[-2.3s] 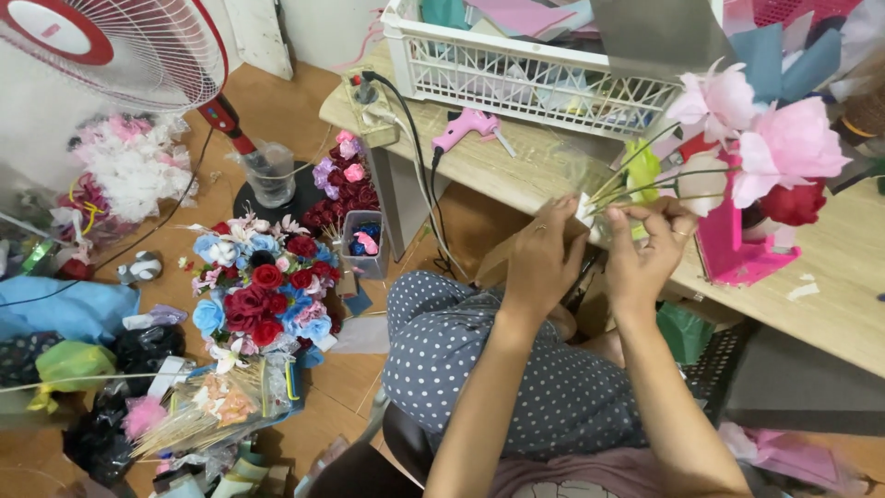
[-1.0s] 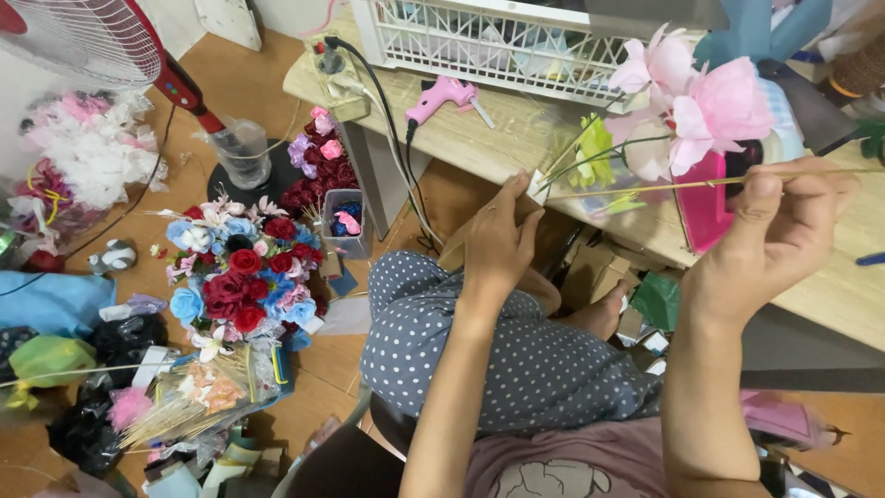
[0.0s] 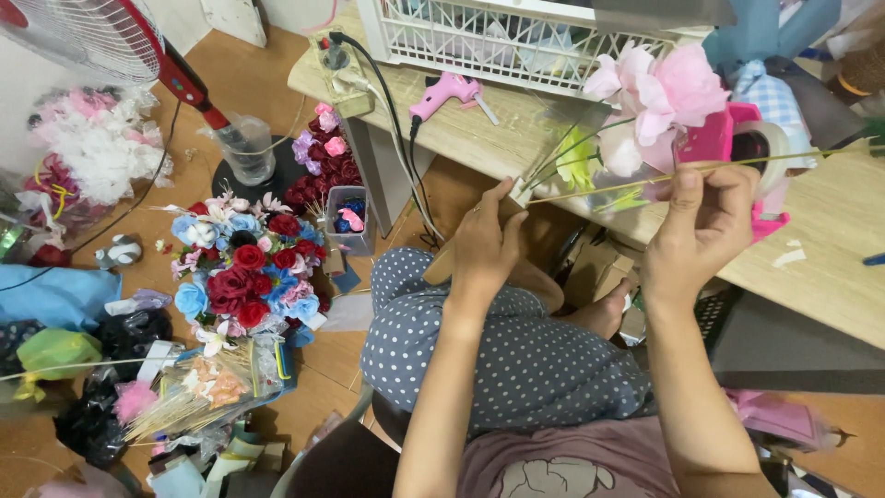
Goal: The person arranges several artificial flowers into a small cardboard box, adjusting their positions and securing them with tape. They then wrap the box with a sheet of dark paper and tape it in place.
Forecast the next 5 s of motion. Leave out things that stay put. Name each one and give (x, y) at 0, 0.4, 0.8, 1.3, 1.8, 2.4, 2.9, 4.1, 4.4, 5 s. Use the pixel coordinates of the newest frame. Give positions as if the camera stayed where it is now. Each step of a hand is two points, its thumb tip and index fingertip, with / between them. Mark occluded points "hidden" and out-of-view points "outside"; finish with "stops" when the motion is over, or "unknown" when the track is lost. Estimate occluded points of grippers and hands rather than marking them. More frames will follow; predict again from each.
narrow cardboard box with flowers: (463, 246) (449, 248) (445, 252) (470, 245) (488, 240) (488, 241) (486, 241) (391, 234) (421, 224) (426, 224)
red artificial flower: (809, 154) (817, 147) (814, 141) (858, 120) (723, 142) (696, 143) (643, 159) (493, 90) (559, 65) (566, 107)
pink artificial flower: (684, 86) (668, 83) (668, 89) (692, 62) (703, 74) (713, 64) (687, 72) (554, 15) (656, 5) (674, 125)
left hand: (521, 213)/(508, 182) (509, 212)/(496, 181) (506, 215)/(494, 185) (530, 219)/(518, 186) (536, 223)/(525, 187) (542, 219)/(533, 185) (535, 219)/(528, 187) (425, 211)/(368, 219) (459, 221)/(382, 188) (456, 233)/(417, 199)
right hand: (692, 168)/(681, 191) (676, 169)/(670, 177) (666, 168)/(659, 178) (623, 180)/(618, 185) (551, 191)/(550, 206) (546, 196)/(547, 200) (536, 198)/(541, 202) (420, 247)/(419, 201) (456, 210)/(455, 181) (568, 161)/(571, 165)

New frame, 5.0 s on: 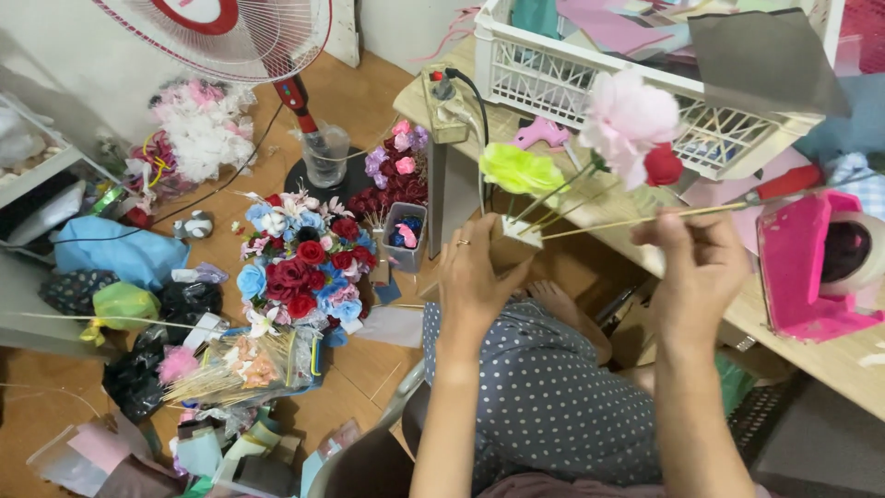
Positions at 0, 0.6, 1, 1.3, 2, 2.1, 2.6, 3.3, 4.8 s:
narrow cardboard box with flowers: (503, 249) (510, 255) (511, 256) (513, 259) (531, 266) (530, 266) (532, 265) (527, 270) (488, 267)
red artificial flower: (662, 165) (671, 179) (677, 184) (680, 185) (710, 193) (709, 190) (711, 192) (690, 198) (610, 198)
pink artificial flower: (774, 198) (806, 211) (820, 210) (815, 209) (837, 141) (809, 184) (764, 181) (733, 196) (635, 193)
left hand: (529, 262)/(500, 225) (530, 262)/(503, 228) (533, 266)/(508, 233) (535, 267)/(509, 232) (550, 281)/(523, 232) (552, 287)/(526, 232) (547, 282)/(525, 228) (544, 289)/(522, 233) (527, 281)/(491, 235)
right hand: (658, 214)/(660, 218) (727, 211)/(727, 220) (743, 209)/(746, 215) (726, 213)/(730, 226) (609, 236)/(614, 245) (576, 246)/(583, 258) (600, 248)/(607, 249) (579, 251)/(587, 261) (571, 267)/(562, 259)

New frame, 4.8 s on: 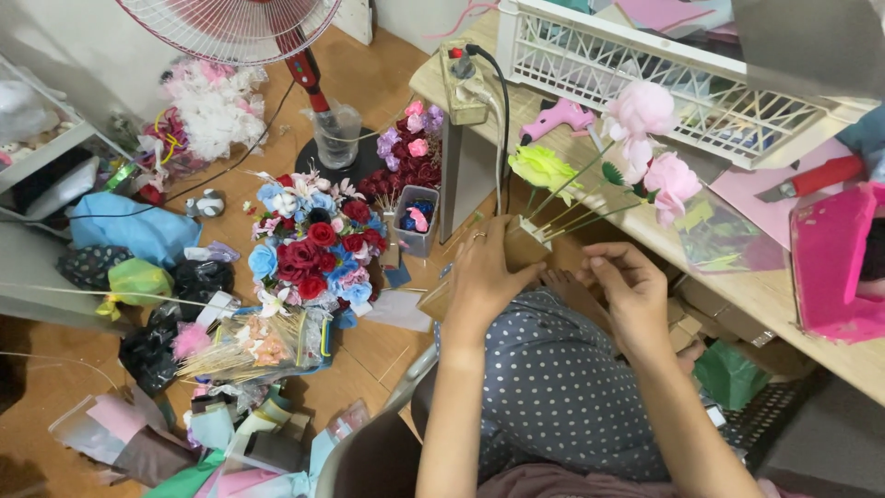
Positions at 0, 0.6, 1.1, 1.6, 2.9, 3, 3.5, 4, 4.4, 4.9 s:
narrow cardboard box with flowers: (509, 256) (489, 233) (462, 259) (459, 288) (548, 217) (548, 221) (593, 260) (589, 346) (493, 377) (558, 405)
red artificial flower: (643, 187) (519, 142) (417, 105) (180, 212) (415, 83) (415, 85) (478, 81) (436, 127) (227, 187) (257, 204)
pink artificial flower: (671, 183) (602, 96) (347, 133) (212, 230) (427, 56) (426, 59) (500, 58) (471, 98) (323, 142) (353, 140)
dark translucent wrapping sheet: (809, 44) (809, 44) (809, 44) (809, 44) (809, 44) (809, 44) (839, 23) outside outside (765, 74)
left hand: (550, 272)/(513, 222) (530, 239)/(464, 211) (445, 241)/(396, 221) (355, 261)/(391, 213) (500, 192)/(549, 173) (500, 196)/(547, 177) (542, 211)/(610, 214) (539, 260)/(572, 249) (417, 322)/(452, 284) (447, 330)/(512, 313)
right hand: (596, 258)/(587, 250) (612, 254)/(603, 244) (717, 76)/(703, 60) (721, 32)/(666, 21) outside outside (874, 58)/outside outside outside (857, 146)/(817, 103)

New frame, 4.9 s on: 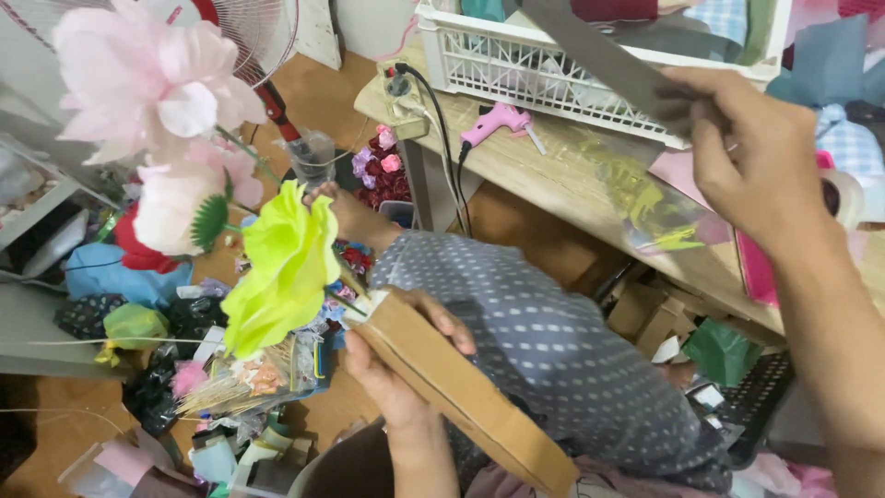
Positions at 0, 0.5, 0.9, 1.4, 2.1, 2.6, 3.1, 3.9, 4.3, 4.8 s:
narrow cardboard box with flowers: (463, 391) (626, 370) (609, 386) (617, 392) (611, 387) (605, 386) (614, 385) (617, 393) (617, 391) (614, 385)
red artificial flower: (142, 242) (554, 181) (570, 203) (573, 204) (563, 207) (545, 210) (561, 205) stops
pink artificial flower: (232, 173) (573, 162) (577, 189) (587, 190) (579, 192) (551, 196) (566, 192) stops
dark translucent wrapping sheet: (608, 62) (630, 213) (617, 227) (649, 224) (627, 226) (619, 231) (627, 232) (614, 243) (610, 236) (607, 233)
left hand: (352, 334)/(418, 311) (611, 287)/(611, 266) (616, 305)/(611, 301) (622, 315)/(608, 305) (618, 311)/(579, 284) (601, 303)/(577, 285) (603, 299)/(583, 294) (556, 296)/(559, 309) (561, 299)/(563, 312) (568, 295)/(571, 305)
right hand: (710, 116)/(668, 81) (651, 254)/(658, 225) (649, 276)/(649, 254) (666, 286)/(667, 266) (642, 284)/(640, 272) (644, 287)/(643, 266) (622, 311)/(630, 318) (624, 333)/(638, 313) (628, 334)/(639, 312) (624, 323)/(639, 310)

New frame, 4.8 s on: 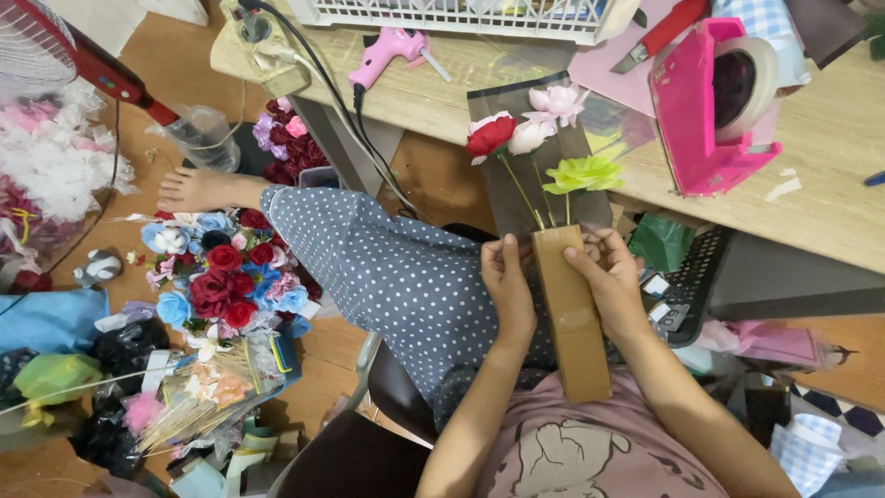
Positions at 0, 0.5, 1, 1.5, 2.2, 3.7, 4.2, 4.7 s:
narrow cardboard box with flowers: (571, 314) (572, 314) (571, 315) (568, 313) (567, 309) (553, 314) (562, 323) (566, 324)
red artificial flower: (489, 136) (488, 136) (490, 139) (485, 135) (496, 120) (417, 164) (431, 172) (445, 168)
pink artificial flower: (489, 119) (488, 120) (489, 122) (495, 117) (495, 80) (430, 131) (445, 141) (458, 137)
dark translucent wrapping sheet: (536, 159) (538, 159) (538, 159) (538, 146) (538, 87) (485, 129) (510, 132) (522, 135)
left hand: (510, 235)/(515, 244) (545, 234)/(524, 238) (539, 236)/(531, 242) (545, 238)/(534, 241) (540, 241)/(538, 239) (517, 241)/(534, 237) (554, 242)/(551, 245) (550, 241)/(552, 244)
right hand: (570, 250)/(582, 233) (566, 253)/(593, 231) (564, 252)/(595, 228) (563, 255)/(578, 230) (579, 257)/(597, 226) (538, 263)/(538, 236) (547, 273)/(547, 250) (554, 273)/(572, 244)

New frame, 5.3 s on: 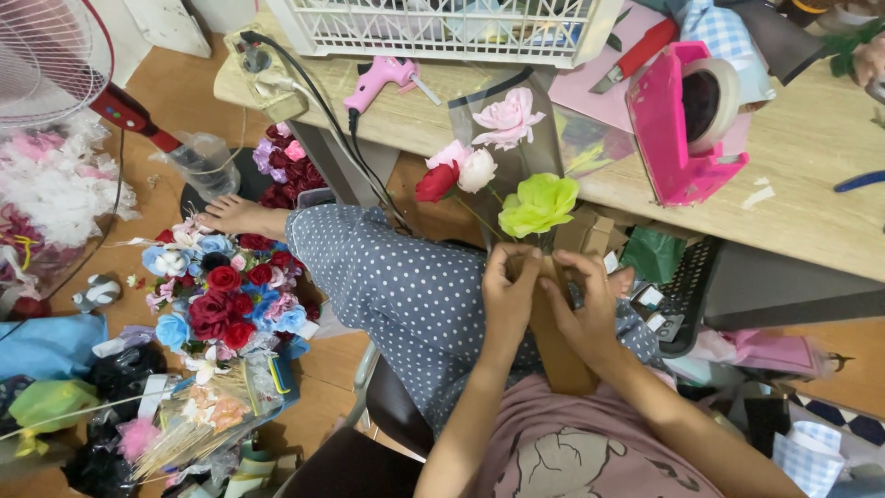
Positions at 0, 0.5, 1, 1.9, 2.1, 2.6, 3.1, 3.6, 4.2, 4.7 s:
dark translucent wrapping sheet: (506, 149) (503, 153) (512, 150) (519, 146) (518, 153) (513, 151) (514, 154) stops
piece of clear tape: hidden hidden hidden (740, 152) (754, 179) (691, 215) (722, 191) (669, 238) (558, 254) (546, 255)
right hand: (544, 279)/(562, 251) (756, 149)/(752, 160) (721, 140)/(725, 154) (753, 156)/(757, 164) (763, 178)/(773, 172) (716, 216)/(719, 220) (718, 190)/(731, 195) (673, 244)/(674, 250) (561, 263)/(565, 255) (552, 260)/(568, 254)

